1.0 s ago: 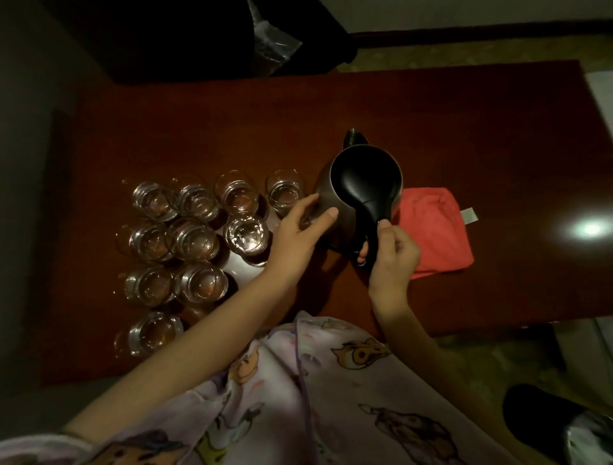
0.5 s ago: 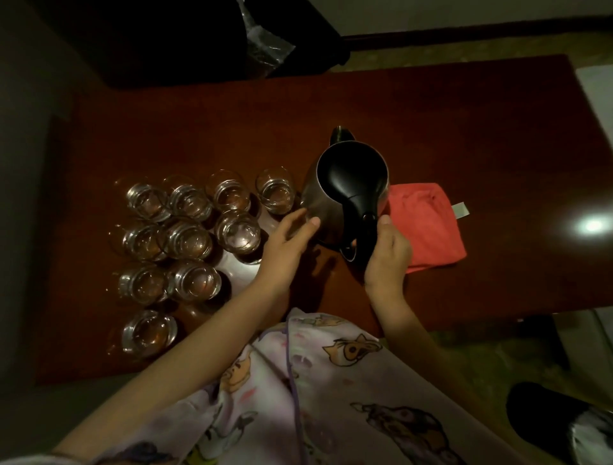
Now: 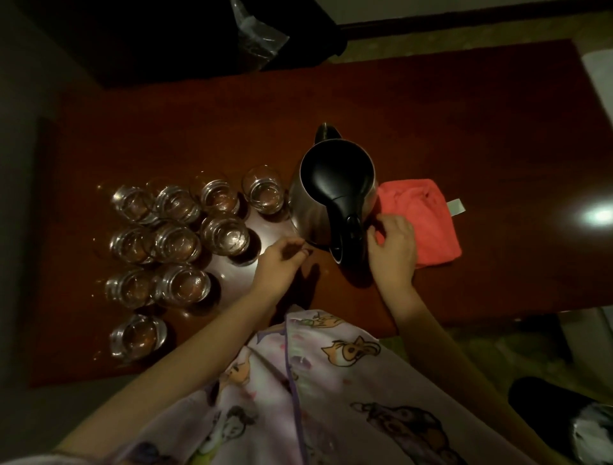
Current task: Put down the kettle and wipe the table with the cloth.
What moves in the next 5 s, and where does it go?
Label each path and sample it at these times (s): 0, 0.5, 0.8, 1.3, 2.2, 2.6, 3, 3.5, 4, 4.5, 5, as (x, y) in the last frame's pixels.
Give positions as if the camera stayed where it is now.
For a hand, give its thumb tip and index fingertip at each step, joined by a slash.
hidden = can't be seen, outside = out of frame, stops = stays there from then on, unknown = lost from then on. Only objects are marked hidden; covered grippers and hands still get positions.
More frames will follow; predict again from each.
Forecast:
red cloth with white tag: (418, 221) (418, 220) (418, 224) (416, 255) (394, 289) (393, 288) (386, 287) (335, 298) (303, 287) (272, 301) (250, 323)
left hand: (304, 251)/(306, 241) (309, 251)/(312, 244) (307, 265)/(313, 256) (306, 301)/(313, 292) (309, 335)/(316, 322) (296, 320)/(303, 300) (300, 306)/(306, 292) (266, 313)/(272, 297) (240, 311)/(241, 294) (218, 310)/(214, 287) (199, 327)/(199, 316)
right hand: (373, 228)/(375, 219) (363, 240)/(383, 196) (373, 245)/(385, 208) (380, 287)/(377, 249) (358, 318)/(378, 268) (353, 323)/(366, 276) (345, 318)/(356, 285) (289, 316)/(307, 280) (254, 284)/(277, 253) (235, 308)/(244, 280) (217, 334)/(224, 303)

